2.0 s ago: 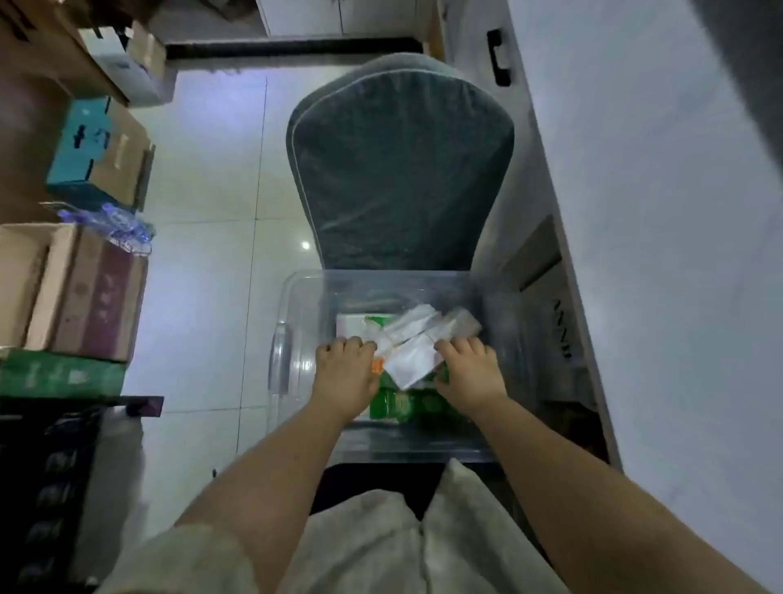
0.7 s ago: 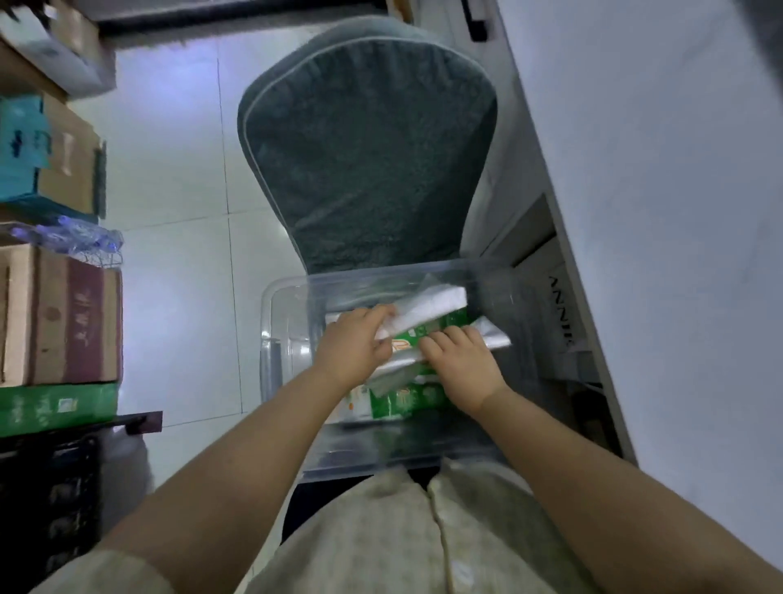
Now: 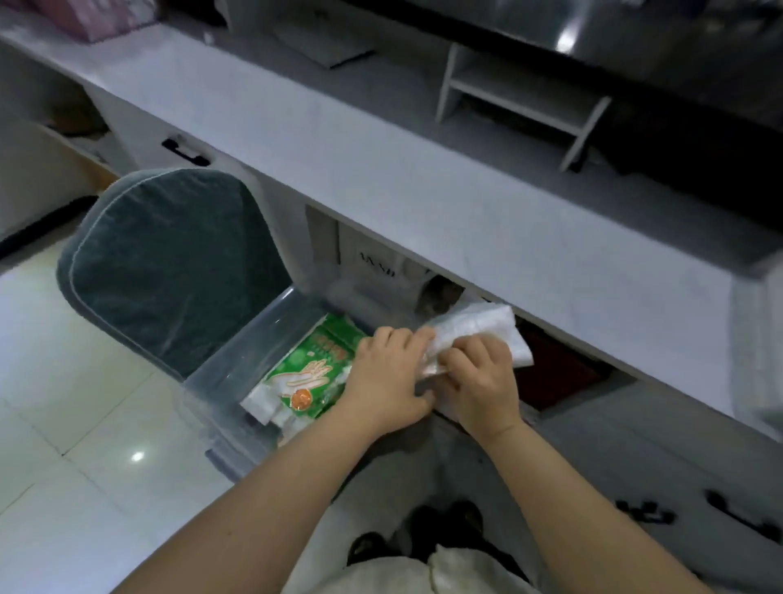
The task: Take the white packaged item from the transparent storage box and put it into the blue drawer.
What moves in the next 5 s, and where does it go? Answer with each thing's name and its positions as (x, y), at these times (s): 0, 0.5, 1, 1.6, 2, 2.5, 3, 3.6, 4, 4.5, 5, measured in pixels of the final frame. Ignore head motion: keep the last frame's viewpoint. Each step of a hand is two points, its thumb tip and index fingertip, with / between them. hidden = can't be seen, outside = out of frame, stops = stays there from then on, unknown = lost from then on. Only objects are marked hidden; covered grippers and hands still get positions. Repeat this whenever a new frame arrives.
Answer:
bunch of white rolled plastic bags: (462, 333) (764, 382) outside outside outside outside outside outside outside outside outside
left hand: (434, 388)/(430, 331) (699, 395)/(737, 355) outside outside outside outside outside outside outside outside outside
right hand: (444, 363)/(447, 362) outside outside outside outside outside outside outside outside outside outside

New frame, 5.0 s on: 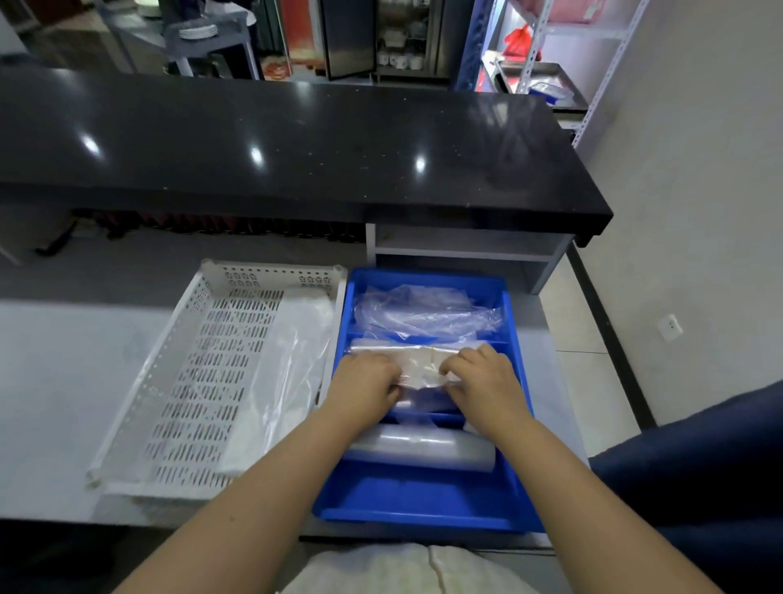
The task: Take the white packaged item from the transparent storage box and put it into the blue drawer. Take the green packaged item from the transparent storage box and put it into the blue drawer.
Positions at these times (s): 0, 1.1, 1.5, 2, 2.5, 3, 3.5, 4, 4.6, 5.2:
loose bundle of clear plastic bags: (422, 372) hidden hidden hidden hidden hidden hidden hidden hidden (411, 400)
green packet of disposable gloves: hidden outside outside outside outside outside outside outside outside (39, 529)
left hand: (398, 385)/(392, 388) outside outside outside outside outside outside outside outside outside
right hand: (454, 393)/(445, 379) outside outside outside outside outside outside outside outside outside

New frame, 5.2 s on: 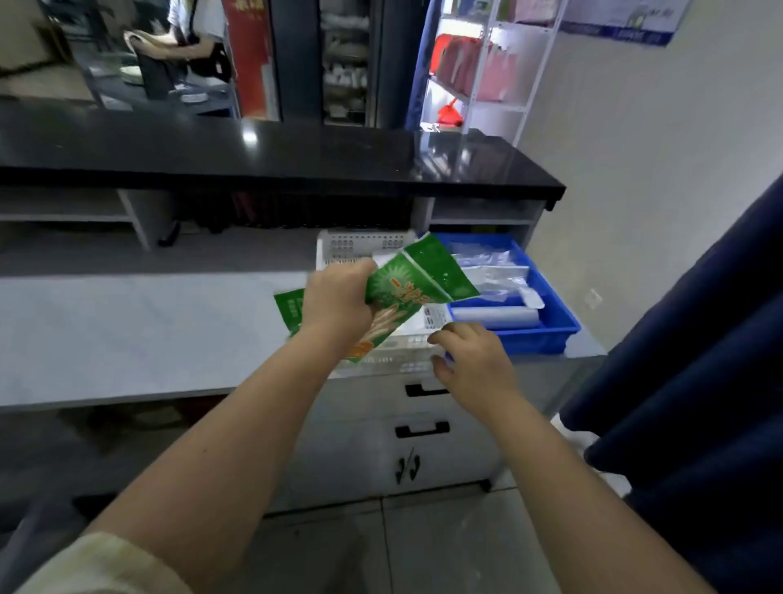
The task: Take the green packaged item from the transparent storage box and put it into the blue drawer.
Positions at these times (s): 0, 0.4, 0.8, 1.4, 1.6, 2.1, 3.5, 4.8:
green packet of disposable gloves: (382, 294) (439, 237) (449, 208) (458, 213) (460, 219) (458, 208) (469, 245) (459, 249)
crumpled clear plastic gloves: (483, 258) (483, 258) (483, 258) (483, 258) (471, 253) (469, 261) (525, 242) (487, 242)
left hand: (369, 302)/(368, 286) (432, 232)/(435, 219) (442, 198)/(448, 185) (462, 200)/(467, 190) (463, 205)/(468, 195) (462, 197)/(467, 182) (469, 240)/(477, 214) (470, 263)/(468, 263)
right hand: (441, 366)/(437, 348) (487, 291)/(483, 279) (489, 261)/(485, 248) (477, 260)/(470, 256) (476, 269)/(466, 261) (474, 276)/(454, 264) (538, 264)/(528, 257) (493, 263)/(485, 252)

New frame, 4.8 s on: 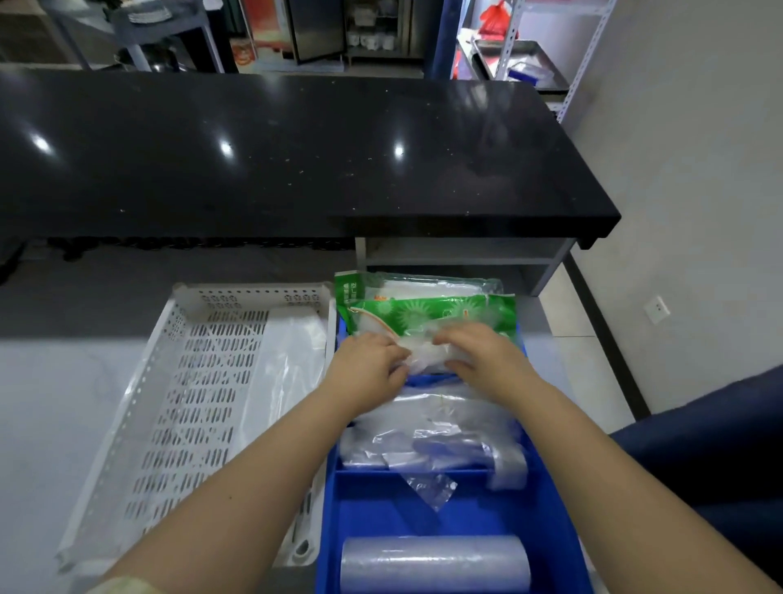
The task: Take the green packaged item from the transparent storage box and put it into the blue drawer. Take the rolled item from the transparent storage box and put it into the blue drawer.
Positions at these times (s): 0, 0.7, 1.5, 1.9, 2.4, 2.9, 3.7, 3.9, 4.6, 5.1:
left hand: (405, 363)/(410, 352) (417, 360)/(415, 345) outside outside outside outside outside outside outside outside
right hand: (450, 364)/(437, 343) (447, 360)/(438, 348) outside outside outside outside outside outside outside outside

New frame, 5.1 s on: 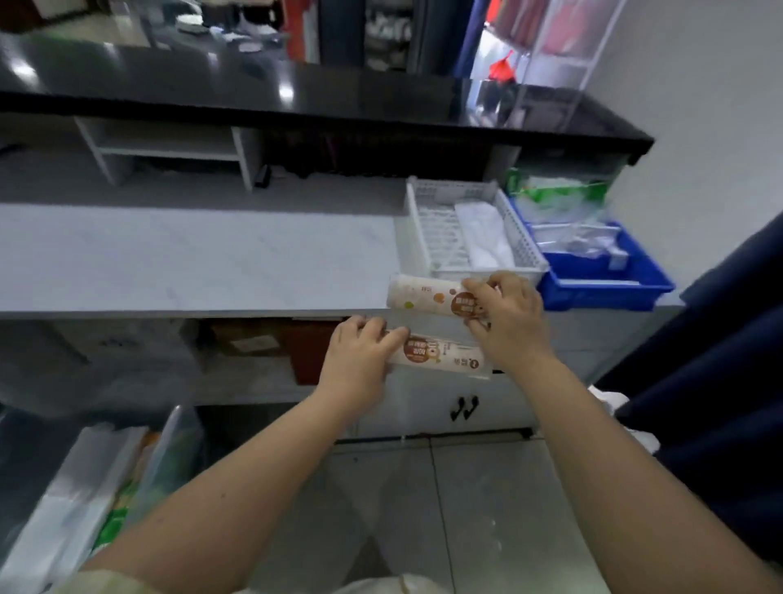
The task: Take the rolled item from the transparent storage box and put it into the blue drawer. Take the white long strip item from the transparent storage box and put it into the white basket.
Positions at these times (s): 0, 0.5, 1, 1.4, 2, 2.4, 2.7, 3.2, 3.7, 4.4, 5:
plain translucent plastic roll: hidden hidden (581, 295) (581, 295) (585, 290) (601, 264) (643, 209) (646, 222) (616, 254) (603, 251) hidden
white roll with printed label: (450, 299) (641, 243) (595, 254) (593, 261) (605, 260) (605, 260) (605, 260) (605, 260) hidden hidden hidden
white roll with printed label: (426, 352) (561, 282) (562, 208) (583, 216) (572, 222) (562, 220) (580, 240) (612, 275) (588, 282) hidden hidden
left hand: (384, 373)/(399, 330) (524, 294)/(538, 262) (533, 221)/(542, 194) (559, 231)/(565, 204) (556, 239)/(555, 212) (545, 236)/(545, 211) (561, 254)/(562, 228) (598, 273)/(593, 255) (557, 250)/(550, 234) (395, 317)/(377, 296) (56, 489)/(8, 482)
right hand: (471, 322)/(471, 283) (658, 265)/(662, 234) (610, 267)/(600, 245) (604, 263)/(596, 256) (598, 285)/(585, 274) (611, 271)/(600, 258) (645, 225)/(639, 203) (640, 242)/(639, 221) (602, 270)/(591, 255) (427, 298)/(408, 284) (111, 415)/(74, 408)

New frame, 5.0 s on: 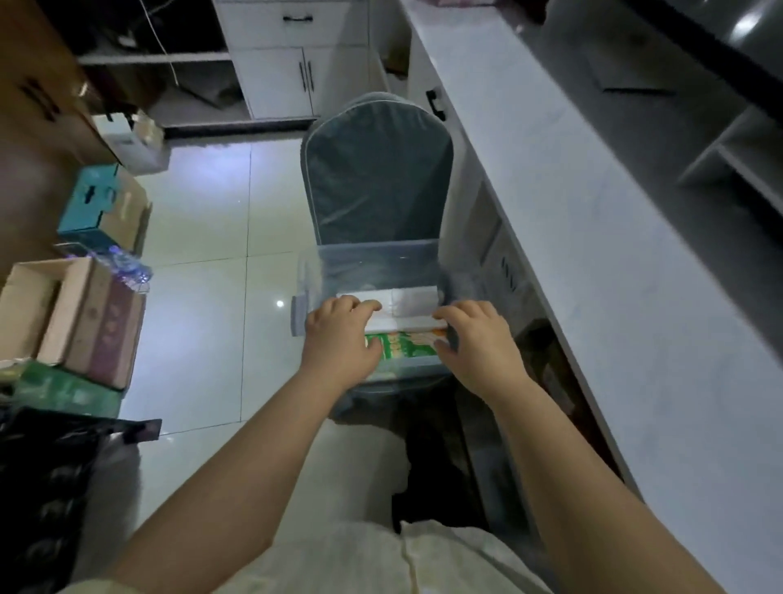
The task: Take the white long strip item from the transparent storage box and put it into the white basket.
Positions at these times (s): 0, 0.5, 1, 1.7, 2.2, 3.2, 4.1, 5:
long folded bundle of white bags: (394, 303) (394, 303) (394, 303) (395, 315) (397, 323) (401, 329) (394, 285) (741, 390)
left hand: (376, 335)/(377, 302) (381, 302)/(380, 283) (382, 309)/(388, 288) (392, 318)/(393, 309) (400, 331)/(397, 315) (404, 332)/(401, 315) (393, 285)/(401, 271) (744, 375)/outside
right hand: (437, 342)/(434, 313) (424, 294)/(419, 282) (410, 315)/(407, 306) (420, 309)/(418, 301) (419, 318)/(416, 311) (430, 313)/(427, 308) (437, 286)/(435, 278) (758, 492)/outside

